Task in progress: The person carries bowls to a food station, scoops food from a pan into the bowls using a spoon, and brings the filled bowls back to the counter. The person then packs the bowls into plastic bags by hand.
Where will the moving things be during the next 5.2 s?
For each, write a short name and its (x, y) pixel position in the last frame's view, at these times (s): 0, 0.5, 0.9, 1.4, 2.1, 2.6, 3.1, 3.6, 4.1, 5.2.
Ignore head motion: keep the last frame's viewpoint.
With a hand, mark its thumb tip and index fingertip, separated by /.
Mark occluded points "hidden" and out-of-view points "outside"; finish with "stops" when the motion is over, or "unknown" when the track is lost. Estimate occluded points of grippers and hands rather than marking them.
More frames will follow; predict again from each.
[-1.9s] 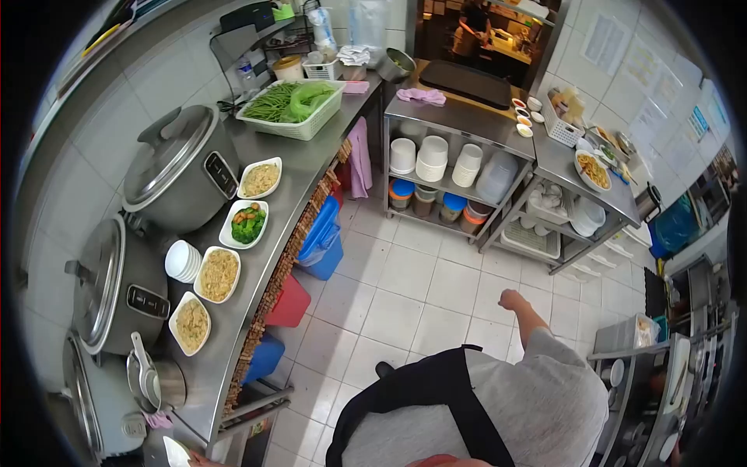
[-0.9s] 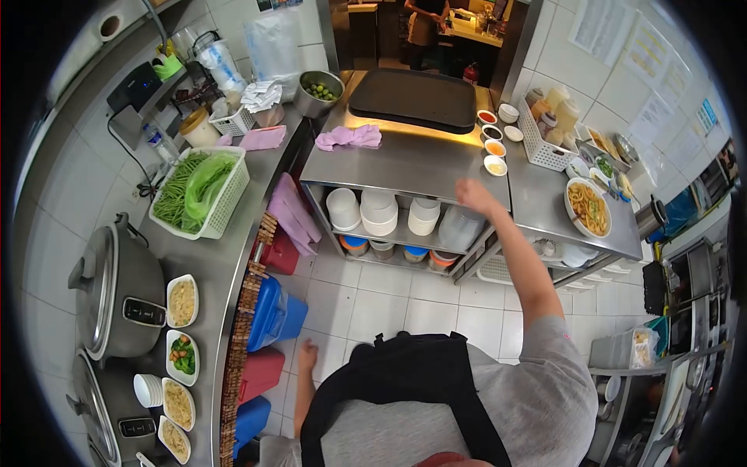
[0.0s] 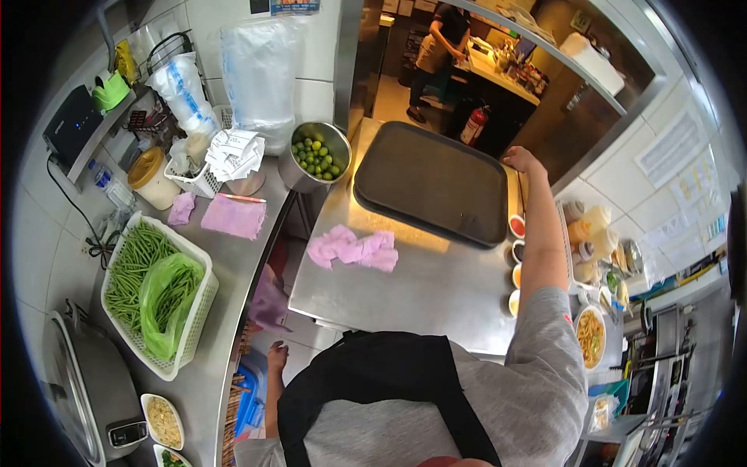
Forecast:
left hand: (287, 346)/(282, 341) (311, 375)/(305, 372) (302, 352)/(297, 350) (311, 366)/(305, 364) (312, 364)/(305, 362) (311, 362)/(305, 360) (311, 364)/(305, 362) (309, 369)/(302, 366) (310, 369)/(303, 366) (337, 425)/(330, 425)
right hand: (505, 161)/(507, 153) (484, 142)/(485, 136) (491, 150)/(493, 157) (479, 148)/(480, 154) (487, 147)/(483, 146) (420, 167)/(404, 166) (474, 164)/(473, 163) (453, 150)/(454, 154) (449, 142)/(456, 138) (430, 112)/(425, 112)

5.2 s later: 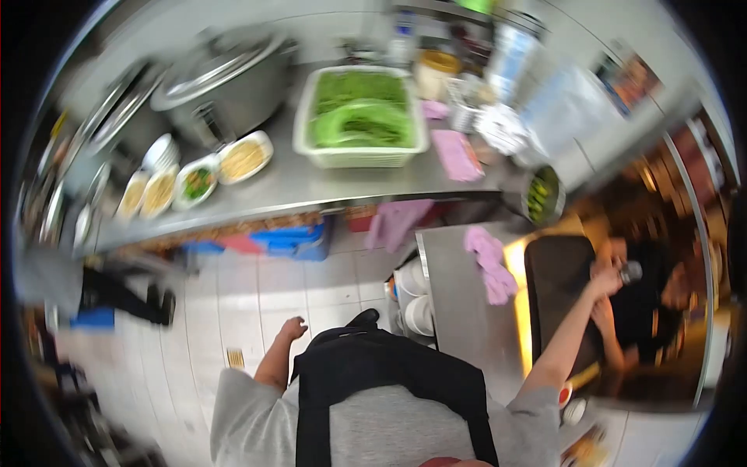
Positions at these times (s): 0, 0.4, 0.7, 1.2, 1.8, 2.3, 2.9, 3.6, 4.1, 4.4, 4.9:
metal serving spoon: (628, 273) (500, 204) (243, 297) (116, 296) hidden hidden hidden (51, 306) (48, 284) (47, 275) (39, 250)
white square bowl: (83, 225) (83, 225) (83, 225) (83, 225) (83, 225) (86, 224) (116, 316) (48, 322) (42, 299) (40, 290) (42, 268)
left hand: (308, 327)/(303, 322) (281, 353)/(277, 347) (242, 368)/(240, 365) (214, 431)/(216, 432) (171, 410)/(175, 413) (177, 427)/(182, 431) (115, 401)/(117, 402) (99, 388)/(102, 388) (49, 315)/(51, 311) (48, 301)/(48, 293) (48, 278)/(50, 271)
right hand: (611, 261)/(608, 257) (476, 205)/(468, 223) (244, 303)/(248, 318) (124, 299)/(123, 301) (96, 215)/(102, 219) (102, 217)/(105, 215) (134, 322)/(137, 321) (56, 318)/(57, 317) (51, 296)/(52, 295) (49, 288)/(50, 287) (39, 256)/(41, 253)

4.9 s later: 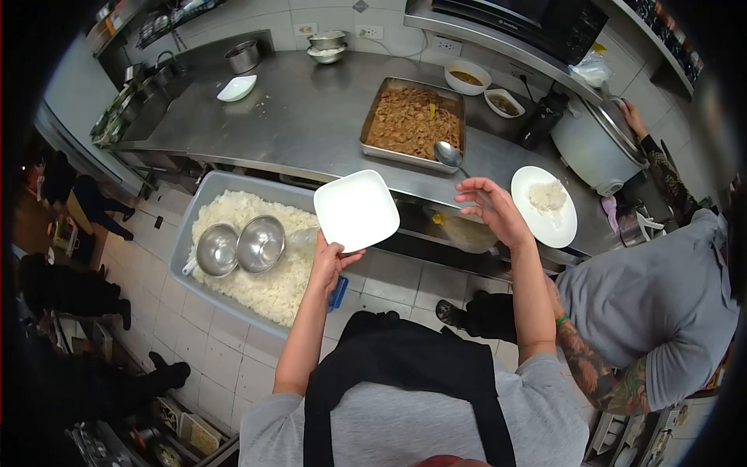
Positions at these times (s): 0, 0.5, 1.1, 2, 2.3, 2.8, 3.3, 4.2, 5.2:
metal serving spoon: (460, 167) (475, 125) (473, 134) (458, 158) (464, 168) hidden hidden hidden hidden
white square bowl: (356, 210) (355, 156) (352, 139) (371, 133) (402, 133) (513, 360) outside outside outside
left hand: (342, 246)/(335, 223) (337, 189)/(333, 170) (337, 168)/(331, 154) (351, 161)/(347, 144) (377, 162)/(378, 146) (482, 346)/(504, 325) outside outside outside
right hand: (482, 197)/(471, 184) (489, 108)/(487, 120) (482, 122)/(479, 131) (467, 160)/(467, 161) (456, 179)/(474, 160) (497, 395)/(504, 391) outside outside outside

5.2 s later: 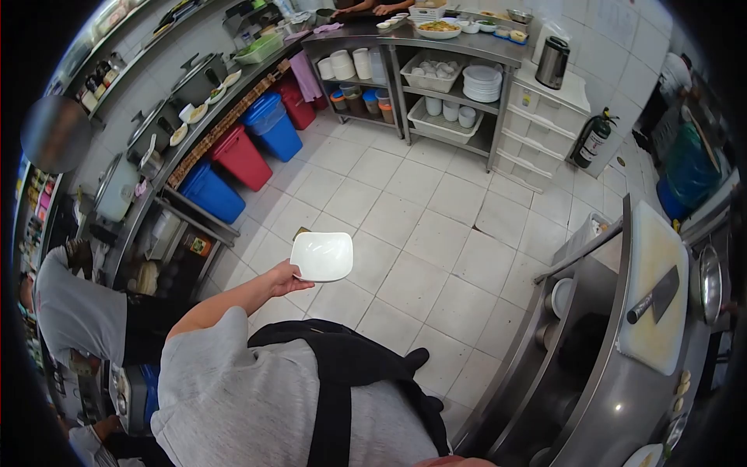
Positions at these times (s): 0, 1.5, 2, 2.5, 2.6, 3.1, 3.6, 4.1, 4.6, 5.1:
white square bowl: (321, 256) (174, 267) (144, 259) (143, 258) (143, 260) (135, 259) (125, 268) (118, 269) stops
white square bowl: hidden (156, 202) (130, 201) (130, 212) (128, 211) (132, 214) (120, 227) stops
left hand: (302, 275)/(309, 262) (152, 266)/(153, 270) (126, 250)/(126, 255) (123, 254)/(125, 256) (120, 255)/(122, 261) (123, 238)/(124, 252) (118, 244)/(118, 259) (127, 231)/(120, 232) (126, 230)/(119, 232) (138, 242)/(133, 252)
right hand: (553, 394)/(557, 398) (164, 199)/(165, 193) (136, 197)/(135, 194) (138, 205)/(135, 206) (137, 204)/(132, 204) (137, 202)/(140, 206) (129, 214)/(128, 219) (131, 215)/(130, 218) (130, 215)/(130, 218) (124, 221)/(126, 221)

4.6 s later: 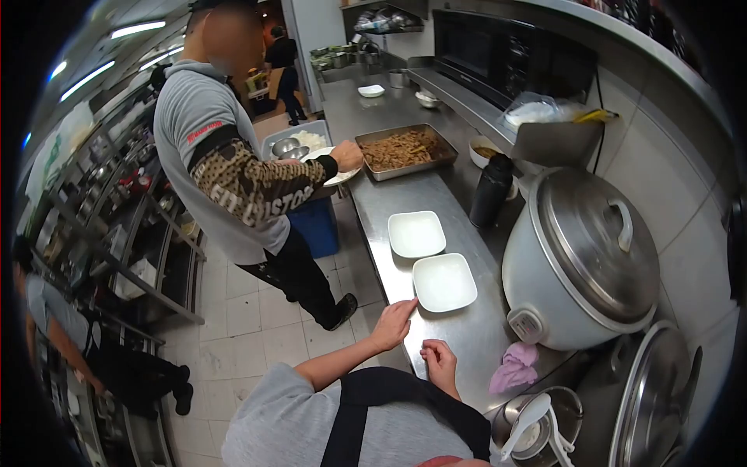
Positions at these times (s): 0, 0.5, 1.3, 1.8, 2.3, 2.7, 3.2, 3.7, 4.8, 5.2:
metal serving spoon: hidden (370, 169) (370, 169) (370, 169) (407, 142) (409, 138) (406, 145) (404, 168) (402, 164) (395, 190)
white square bowl: (417, 233) (417, 233) (417, 233) (417, 233) (417, 233) (419, 226) (400, 202) (393, 194) stops
white square bowl: (445, 283) (443, 282) (444, 252) (425, 239) stops
left hand: (407, 321)/(414, 297) (376, 341)/(366, 318) (301, 345)/(298, 333) (288, 326)/(285, 319) (327, 216)/(331, 220) (389, 196)/(404, 196) (372, 187)/(384, 189) (335, 167)/(343, 172) unknown
right hand: (429, 348)/(424, 345) (457, 304)/(469, 298) (460, 271)/(480, 267) (356, 183)/(356, 169) (420, 132)/(417, 133) (407, 135)/(409, 136) (403, 138)/(405, 140) (409, 165)/(408, 166) (407, 164)/(407, 165) (394, 187)/(396, 190)

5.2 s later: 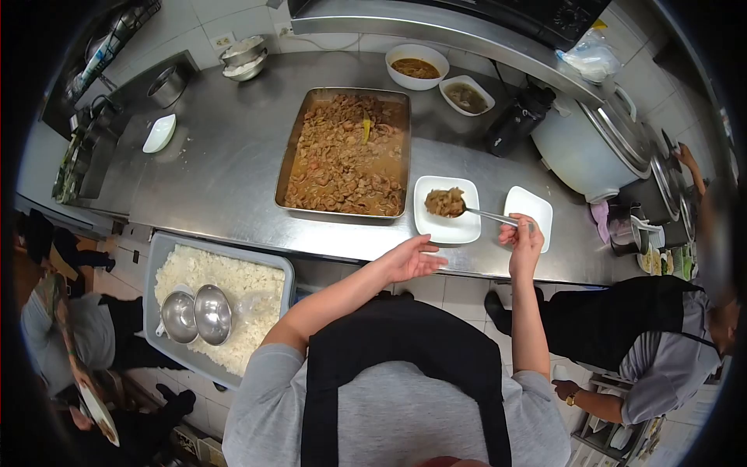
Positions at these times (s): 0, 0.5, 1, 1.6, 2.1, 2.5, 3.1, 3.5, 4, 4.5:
metal serving spoon: (476, 211) (468, 226) (474, 242) (485, 209) (408, 150) (404, 185) (409, 169) (479, 214) (452, 179) (366, 165)
white square bowl: (529, 216) (529, 216) (516, 204) (446, 152) (434, 151) stops
left hand: (427, 239)/(438, 247) (441, 260)/(431, 273) (495, 179)/(496, 180) (421, 149)/(415, 136) (258, 248)/(252, 240) (252, 281)/(246, 273) (274, 261)/(269, 251) (299, 244)/(293, 231) (290, 252)/(282, 237) (269, 282)/(261, 269)
right hand: (523, 218)/(512, 216) (490, 252)/(487, 243) (491, 271)/(492, 263) (532, 227)/(522, 221) (420, 126)/(421, 129) (442, 168)/(433, 174) (461, 166)/(450, 167) (523, 210)/(512, 210) (505, 174)/(495, 174) (398, 156)/(390, 159)

